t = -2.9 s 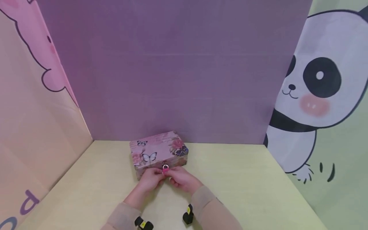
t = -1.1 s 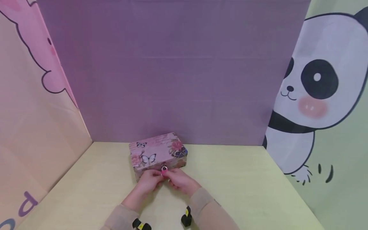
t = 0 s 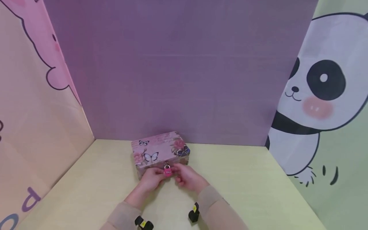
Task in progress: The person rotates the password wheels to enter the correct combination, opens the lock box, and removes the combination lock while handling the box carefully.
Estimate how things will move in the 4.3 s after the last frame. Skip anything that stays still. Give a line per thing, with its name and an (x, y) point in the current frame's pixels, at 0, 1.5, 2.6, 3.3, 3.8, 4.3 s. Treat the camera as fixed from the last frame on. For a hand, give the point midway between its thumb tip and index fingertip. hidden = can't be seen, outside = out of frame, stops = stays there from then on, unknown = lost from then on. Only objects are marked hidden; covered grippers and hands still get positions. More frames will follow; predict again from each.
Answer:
right hand: (171, 167) (169, 171) (165, 174) (166, 173) (178, 167) (182, 164)

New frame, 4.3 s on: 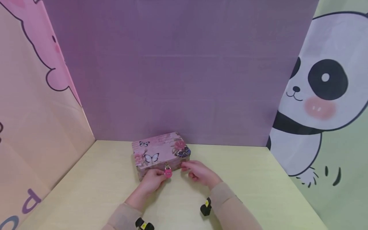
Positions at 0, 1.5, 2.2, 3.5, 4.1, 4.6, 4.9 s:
right hand: (183, 165) (169, 172) (167, 175) (166, 174) (166, 174) (167, 174) (173, 172)

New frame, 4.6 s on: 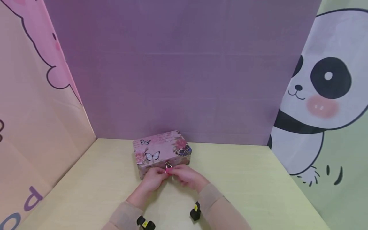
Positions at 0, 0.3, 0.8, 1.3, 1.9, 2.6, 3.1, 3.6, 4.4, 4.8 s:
right hand: (168, 172) (174, 171) (178, 168) (178, 168) (170, 172) (167, 172) stops

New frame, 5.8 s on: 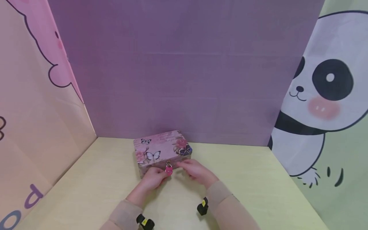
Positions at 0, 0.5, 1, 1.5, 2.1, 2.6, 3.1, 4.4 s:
right hand: (178, 164) (183, 163) (182, 164) (175, 167) (169, 172) (168, 173) (168, 172) (171, 169)

